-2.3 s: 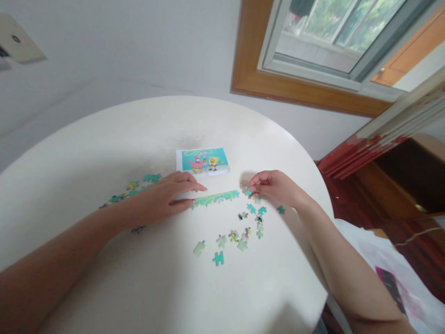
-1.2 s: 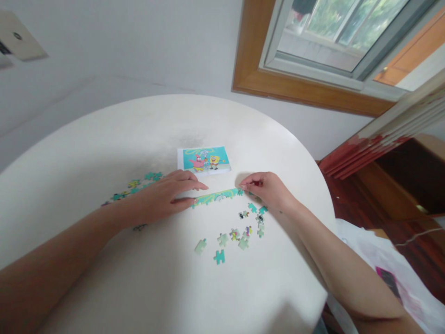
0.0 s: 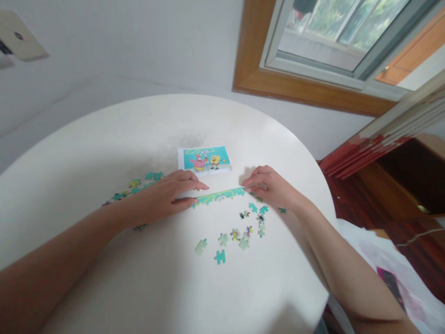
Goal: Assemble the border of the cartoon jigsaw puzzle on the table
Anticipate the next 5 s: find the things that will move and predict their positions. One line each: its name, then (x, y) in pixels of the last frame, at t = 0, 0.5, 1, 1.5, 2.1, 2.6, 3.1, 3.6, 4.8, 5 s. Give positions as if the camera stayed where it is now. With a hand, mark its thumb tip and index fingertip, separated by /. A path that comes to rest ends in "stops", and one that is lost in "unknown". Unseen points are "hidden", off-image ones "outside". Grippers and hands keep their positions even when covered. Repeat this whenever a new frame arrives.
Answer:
right hand: (249, 188)/(241, 187) (247, 189)/(241, 189) (262, 176)/(252, 178) (285, 194)/(277, 196) (272, 204)/(264, 207) (268, 203)/(260, 202) (267, 195)/(256, 190) (253, 192)/(253, 189) (262, 187)/(260, 186) (256, 192)/(256, 188)

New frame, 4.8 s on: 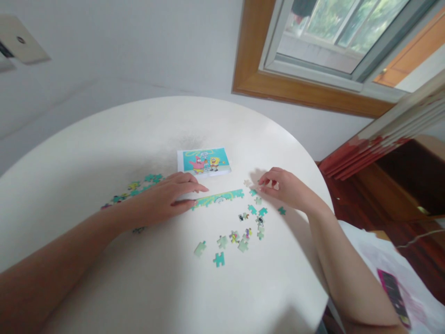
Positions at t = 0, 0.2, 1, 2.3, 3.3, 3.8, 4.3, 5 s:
right hand: (261, 188)/(259, 188) (255, 194)/(255, 190) (271, 183)/(262, 183) (270, 184)/(265, 183) (264, 187)/(265, 183) (267, 184)/(261, 182) (243, 216)/(235, 214) (223, 265)/(220, 261)

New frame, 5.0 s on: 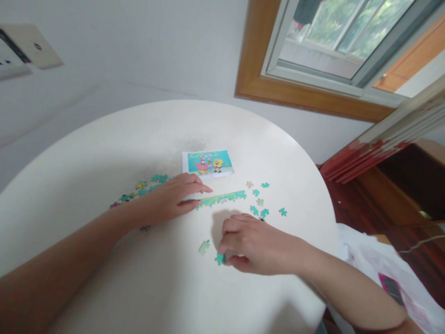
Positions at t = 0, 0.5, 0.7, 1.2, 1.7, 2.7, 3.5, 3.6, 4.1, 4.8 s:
teal H-shaped puzzle piece: (220, 259) (222, 261) (220, 259) (242, 174) (243, 174) (253, 186) (247, 192) stops
right hand: (226, 263)/(224, 259) (230, 261)/(223, 271) (231, 258)/(225, 269) (256, 191)/(254, 191) (246, 177)/(240, 172) (255, 185)/(254, 185) (249, 189)/(249, 191) (249, 190)/(249, 191) (259, 188)/(251, 189) (254, 195)/(247, 190)

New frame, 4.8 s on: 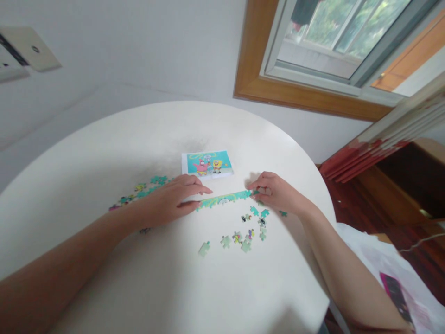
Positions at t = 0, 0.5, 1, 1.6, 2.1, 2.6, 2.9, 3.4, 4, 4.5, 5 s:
teal H-shaped puzzle piece: (248, 193) (249, 194) (249, 194) (248, 194) (248, 194) (249, 193) (265, 178) (259, 183) hidden hidden hidden
left hand: (198, 200)/(210, 194) (197, 200)/(210, 194) (199, 198)/(212, 193) (237, 215)/(248, 200) (237, 214)/(246, 201) (238, 214)/(246, 202) (238, 215)/(247, 203) stops
right hand: (254, 195)/(247, 190) (255, 196)/(248, 194) (254, 197)/(248, 195) (254, 196)/(248, 194) (255, 196)/(248, 194) (255, 196)/(251, 195) (268, 178)/(266, 179) (261, 184)/(257, 180) (259, 197)/(252, 194) (256, 196)/(249, 194) (254, 196)/(249, 195)

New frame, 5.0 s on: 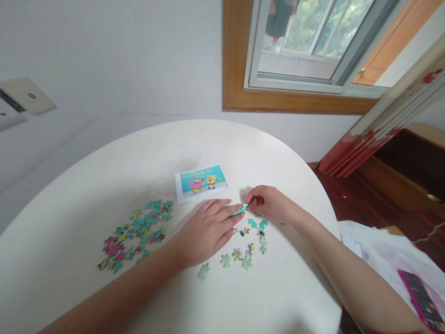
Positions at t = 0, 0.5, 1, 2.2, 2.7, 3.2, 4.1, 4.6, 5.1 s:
strip of joined border pieces: (238, 212) (238, 212) (238, 212) (238, 212) (238, 212) (238, 212) (218, 217) stops
left hand: (235, 230)/(246, 218) (235, 230)/(245, 218) (235, 230)/(244, 218) (229, 211)/(244, 200) unknown
right hand: (252, 208)/(246, 207) (251, 205)/(247, 208) (250, 207)/(243, 212) (266, 185)/(257, 186) (263, 186)/(257, 185) (262, 185)/(253, 185) (247, 211)/(240, 207) (248, 210)/(240, 207) (250, 207)/(244, 206)

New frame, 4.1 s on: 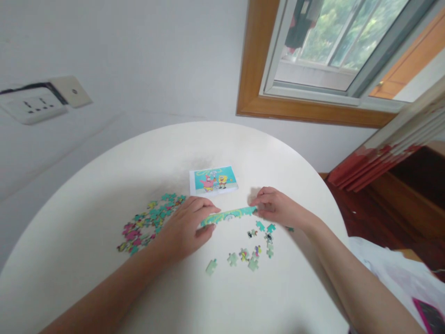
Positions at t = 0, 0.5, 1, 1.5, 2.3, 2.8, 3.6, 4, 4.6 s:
teal knobbed puzzle piece: (261, 225) (261, 225) (261, 225) (261, 225) (260, 225) (257, 216) stops
right hand: (256, 213)/(249, 209) (256, 212)/(249, 208) (259, 209)/(253, 208) (260, 209)/(253, 207) (268, 228)/(260, 227) (263, 220)/(259, 216) (261, 219)/(258, 216) stops

